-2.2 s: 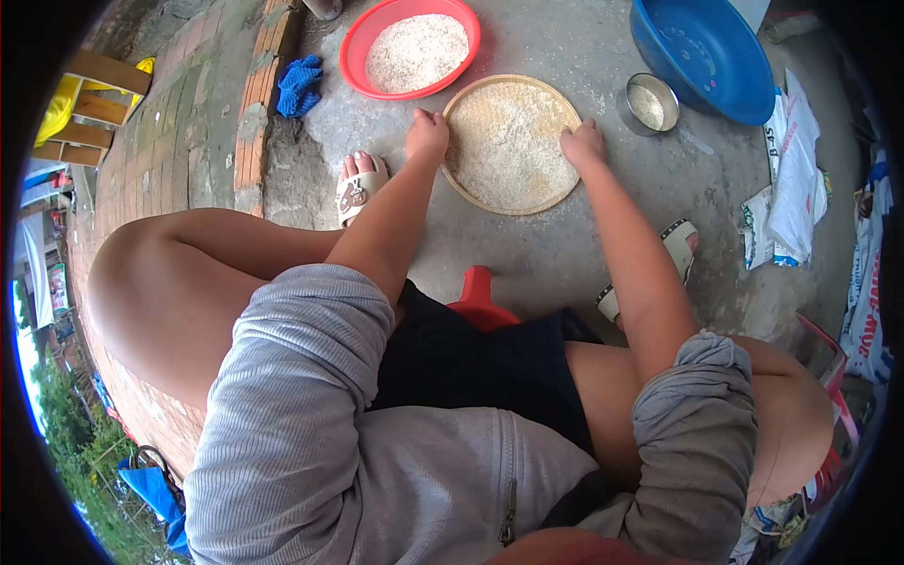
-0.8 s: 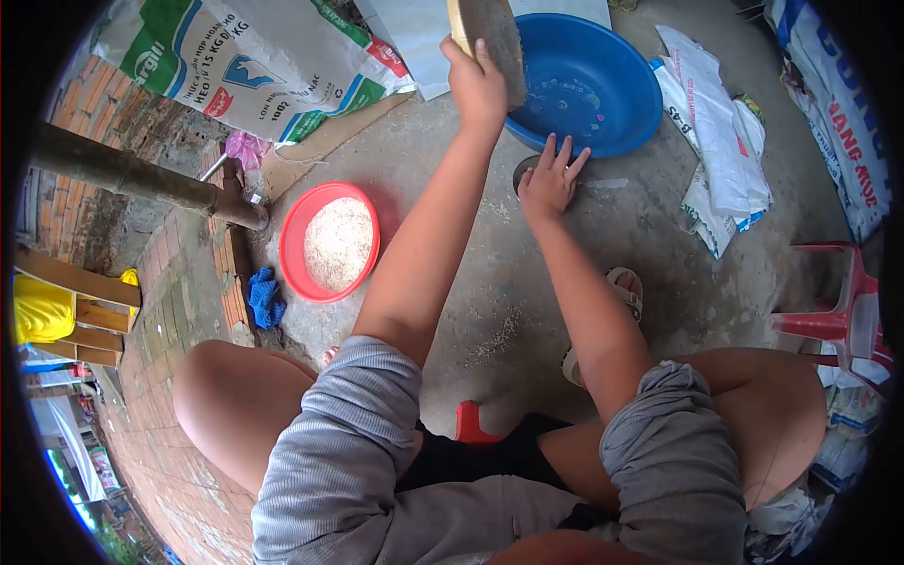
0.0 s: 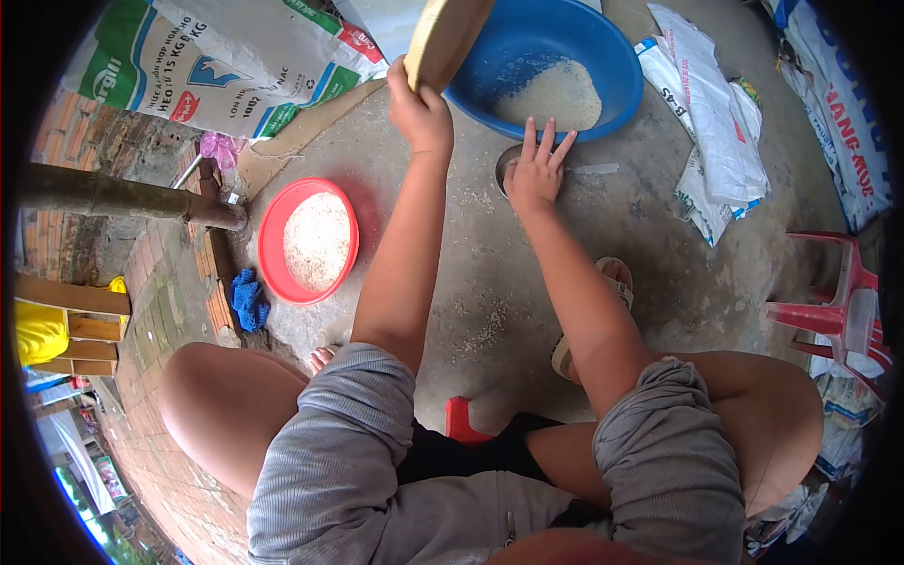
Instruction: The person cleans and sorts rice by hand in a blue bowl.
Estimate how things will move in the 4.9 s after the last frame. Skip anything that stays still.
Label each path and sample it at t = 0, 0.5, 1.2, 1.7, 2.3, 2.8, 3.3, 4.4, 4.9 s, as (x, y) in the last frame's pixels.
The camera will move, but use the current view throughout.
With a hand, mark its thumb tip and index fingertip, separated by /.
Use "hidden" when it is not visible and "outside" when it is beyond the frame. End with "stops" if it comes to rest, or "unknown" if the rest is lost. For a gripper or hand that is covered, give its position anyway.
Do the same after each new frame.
round woven tray: (449, 31) (349, 197) (289, 261) (285, 264) (284, 260) (280, 259) (270, 275) (270, 266) (270, 266)
small round metal sieve: (511, 169) (511, 169) (469, 213) (298, 236) (297, 250) (293, 235) (294, 247) (291, 240) (291, 240)
large blue plastic bowl: (544, 68) (544, 68) (544, 68) (544, 68) (544, 68) (511, 77) (447, 119) (275, 87) (317, 41)
left hand: (417, 82)/(406, 60) (285, 213)/(294, 211) (331, 280)/(314, 311) (300, 302)/(316, 296) (303, 287)/(311, 286) (299, 280)/(306, 277) (287, 304)/(306, 296) (150, 267)/(147, 225) (163, 170)/(177, 143)
right hand: (518, 165)/(532, 118) (521, 166)/(540, 116) (475, 257)/(466, 242) (308, 270)/(296, 264) (544, 102)/(521, 127) (520, 135)/(512, 140) (484, 186)/(487, 185) outside outside

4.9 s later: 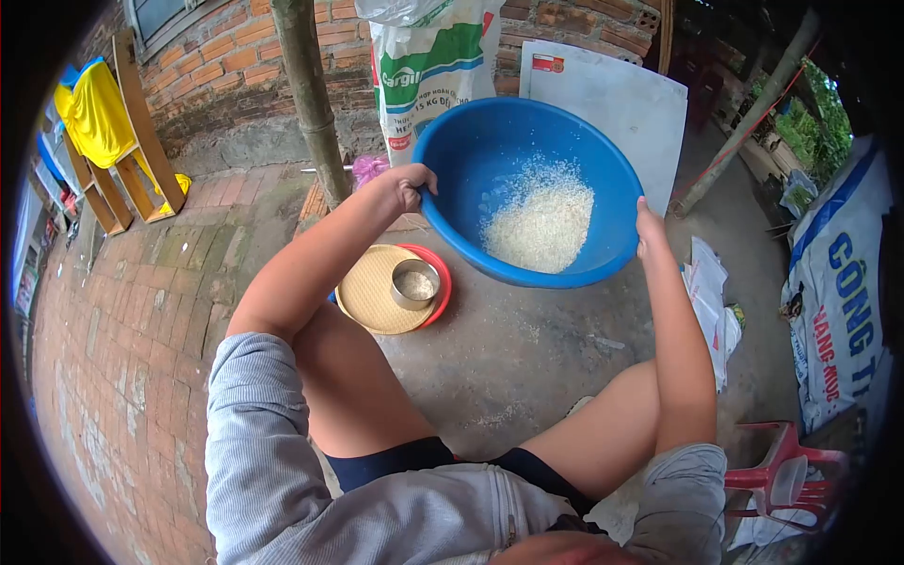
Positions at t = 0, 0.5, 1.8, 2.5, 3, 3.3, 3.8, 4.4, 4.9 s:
large blue plastic bowl: (528, 192) (537, 195) (530, 156) (527, 150) (525, 146) (524, 143) (528, 135) (530, 130) (522, 166)
left hand: (436, 190)/(441, 180) (450, 198)/(455, 188) (427, 172)/(431, 149) (425, 165)/(424, 134) (423, 161)/(423, 130) (421, 160)/(420, 127) (425, 154)/(420, 119) (426, 151)/(423, 111) (428, 164)/(431, 131)
right hand: (642, 196)/(629, 206) (645, 191)/(631, 200) (655, 173)/(637, 178) (660, 163)/(644, 169) (653, 162)/(639, 170) (649, 161)/(637, 168) (648, 162)/(635, 167) (637, 170)/(624, 180) (623, 188)/(612, 197)

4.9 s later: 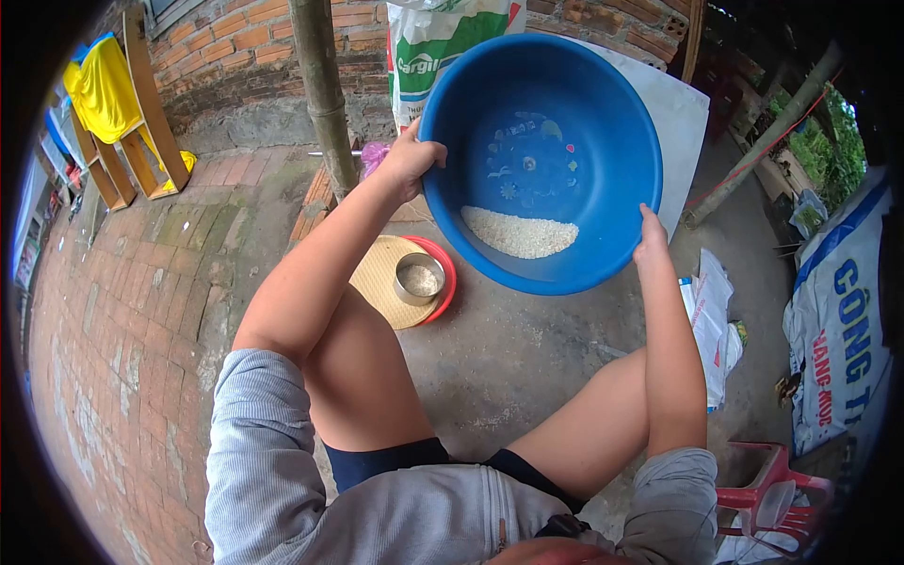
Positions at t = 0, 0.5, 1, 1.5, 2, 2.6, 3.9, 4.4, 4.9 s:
large blue plastic bowl: (540, 165) (527, 194) (507, 224) (516, 204) (528, 272) (517, 328) (516, 316) stops
left hand: (443, 158)/(448, 122) (429, 176)/(436, 166) (413, 185)/(400, 145) (425, 183)/(424, 149) (453, 254)/(446, 226) (452, 306)/(457, 271) (478, 358)/(485, 334) (488, 332)/(494, 310) (503, 317)/(496, 285)
right hand: (642, 197)/(630, 205) (636, 203)/(626, 211) (602, 220)/(598, 226) (608, 228)/(609, 226) (608, 304)/(615, 298) (575, 369)/(582, 350) (487, 385)/(482, 369) (487, 361)/(485, 344) (506, 322)/(499, 313)

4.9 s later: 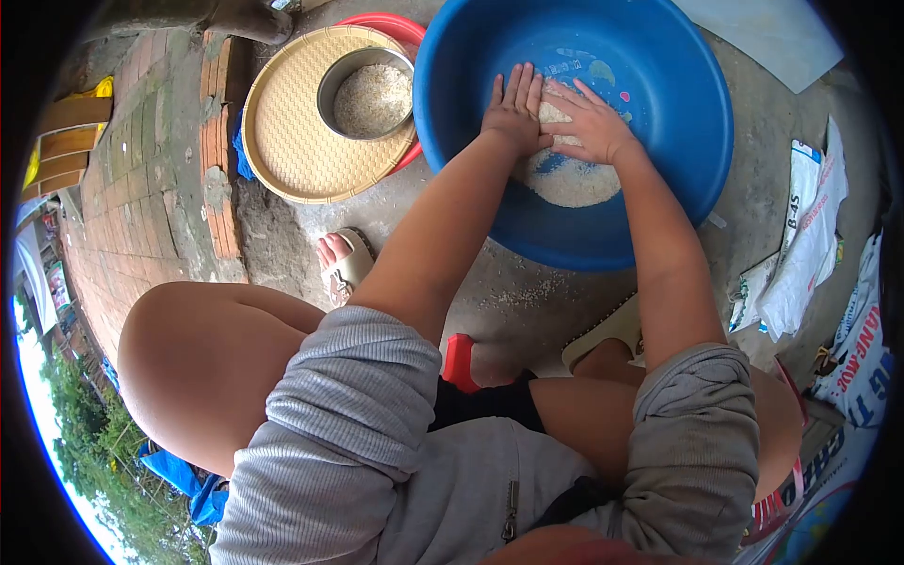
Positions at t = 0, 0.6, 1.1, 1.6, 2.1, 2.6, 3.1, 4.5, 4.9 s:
large blue plastic bowl: (572, 113) (572, 113) (572, 113) (584, 117) (709, 122) (826, 321) (734, 421) (696, 331) (685, 314)
left hand: (549, 135)/(536, 76) (553, 148)/(551, 95) (538, 194)/(556, 136) (471, 69)/(446, 20) (557, 75)/(519, 26) unknown
right hand: (553, 148)/(541, 129) (546, 108)/(553, 76) (547, 166)/(569, 124) (709, 231)/(736, 218) (821, 344)/(829, 328) (776, 542)/(794, 518) outside (721, 514)/(736, 491) (720, 493)/(733, 469)

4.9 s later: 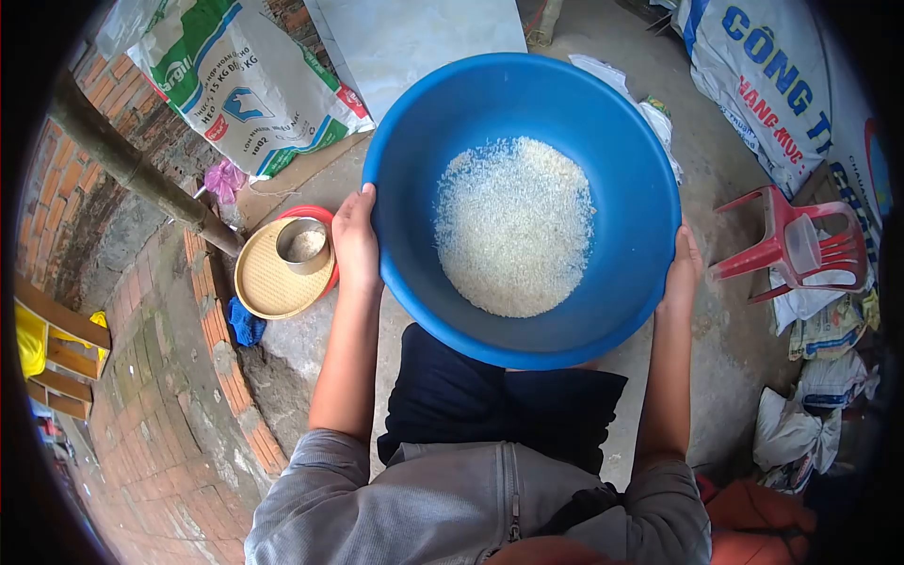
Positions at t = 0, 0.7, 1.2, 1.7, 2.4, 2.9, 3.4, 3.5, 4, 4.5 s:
large blue plastic bowl: (521, 212) (528, 201) (530, 200) (528, 224) (519, 225) (502, 229) stops
left hand: (368, 186)/(390, 194) (371, 181)/(395, 194) (376, 178)/(395, 188) (380, 199)/(403, 203) (395, 238)/(394, 227) (374, 252)/(375, 245) (380, 262)/(380, 252) stops
right hand: (676, 226)/(663, 212) (693, 214)/(680, 194) (687, 212)/(675, 195) (678, 225)/(668, 209) (494, 162)/(483, 152) (508, 311)/(493, 310) (500, 182)/(492, 173) (460, 209)/(442, 189) (592, 247)/(589, 243) (457, 308)/(432, 295)

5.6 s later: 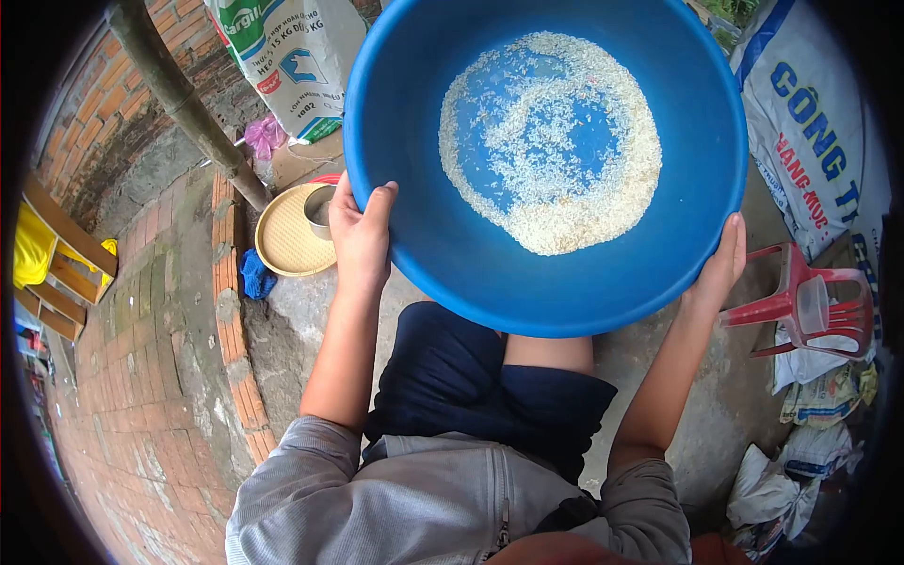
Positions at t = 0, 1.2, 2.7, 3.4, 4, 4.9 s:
large blue plastic bowl: (545, 145) (528, 229) (518, 234) (520, 236) (529, 234) (520, 223)
left hand: (390, 187)/(390, 167) (400, 233)/(401, 224) (564, 340)/(595, 314) (579, 236)/(578, 234) (502, 208)/(507, 190) (403, 198)/(381, 166)
right hand: (733, 214)/(718, 200) (677, 241)/(674, 240) (681, 217)/(693, 199) (685, 227)/(697, 211) (679, 230)/(689, 218) (645, 230)/(642, 225)

